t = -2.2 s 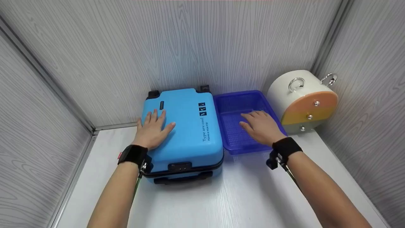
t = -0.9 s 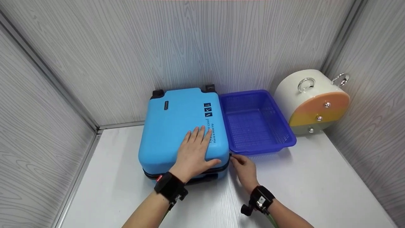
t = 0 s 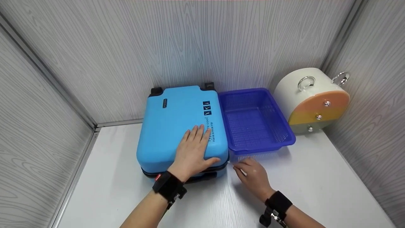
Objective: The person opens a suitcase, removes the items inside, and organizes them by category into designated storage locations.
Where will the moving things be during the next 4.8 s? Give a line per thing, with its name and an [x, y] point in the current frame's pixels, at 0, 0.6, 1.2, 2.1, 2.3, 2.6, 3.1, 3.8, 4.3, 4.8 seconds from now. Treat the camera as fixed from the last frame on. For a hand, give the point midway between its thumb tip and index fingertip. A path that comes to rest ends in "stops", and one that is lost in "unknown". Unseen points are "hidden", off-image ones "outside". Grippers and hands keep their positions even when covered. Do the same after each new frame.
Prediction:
right hand: [231, 163] [228, 168] [227, 169] [191, 179] [182, 180] [190, 179] [201, 145] [196, 147] unknown

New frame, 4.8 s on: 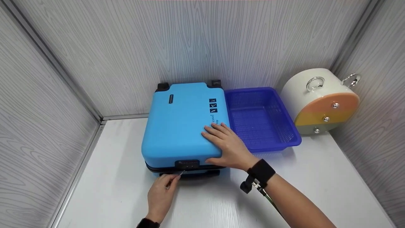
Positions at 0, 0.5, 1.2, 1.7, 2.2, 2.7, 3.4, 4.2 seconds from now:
blue hard-shell suitcase: [187, 130] [187, 130] [187, 130] [186, 130] [186, 129] [188, 129] [184, 133] [174, 140]
left hand: [177, 174] [161, 175] [136, 162] [139, 150] [136, 126] [166, 139] [167, 149] [168, 164]

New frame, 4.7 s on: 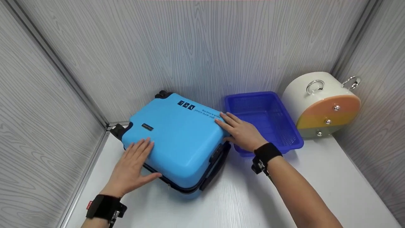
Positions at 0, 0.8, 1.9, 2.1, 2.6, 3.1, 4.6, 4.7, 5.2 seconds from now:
left hand: [155, 155] [150, 145] [201, 169] [203, 168] [196, 169] [181, 169] [127, 163] [127, 162] [123, 140]
right hand: [217, 127] [204, 138] [208, 139] [208, 139] unknown

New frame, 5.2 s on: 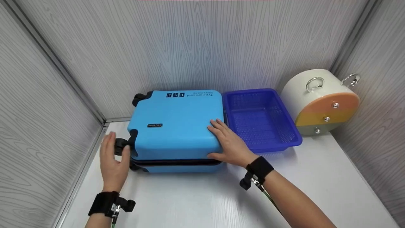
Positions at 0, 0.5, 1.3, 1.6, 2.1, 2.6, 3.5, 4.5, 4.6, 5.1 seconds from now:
blue hard-shell suitcase: [176, 130] [176, 130] [178, 131] [177, 132] [177, 132] [176, 133] [173, 135] [181, 130] [183, 129] [187, 128]
left hand: [120, 136] [159, 136] [167, 138] [172, 138] [165, 133] [138, 126] [146, 144] [177, 141] [181, 141] [192, 146]

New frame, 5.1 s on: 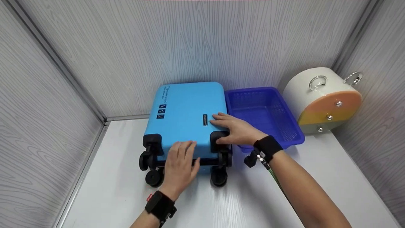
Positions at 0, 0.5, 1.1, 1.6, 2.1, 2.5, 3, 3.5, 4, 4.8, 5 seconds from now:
left hand: [195, 147] [226, 167] [220, 167] [198, 169] [169, 169] [153, 168] [138, 156] [141, 144] [142, 126] unknown

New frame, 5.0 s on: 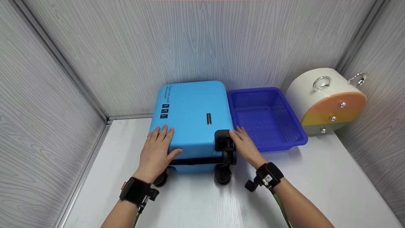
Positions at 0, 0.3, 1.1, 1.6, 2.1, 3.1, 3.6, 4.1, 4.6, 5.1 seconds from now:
blue hard-shell suitcase: [192, 129] [191, 127] [183, 125] [181, 122] [174, 124] [153, 130] [152, 133] [153, 135] [156, 136] [158, 136]
right hand: [228, 127] [228, 124] [215, 114] [211, 140] [217, 157] stops

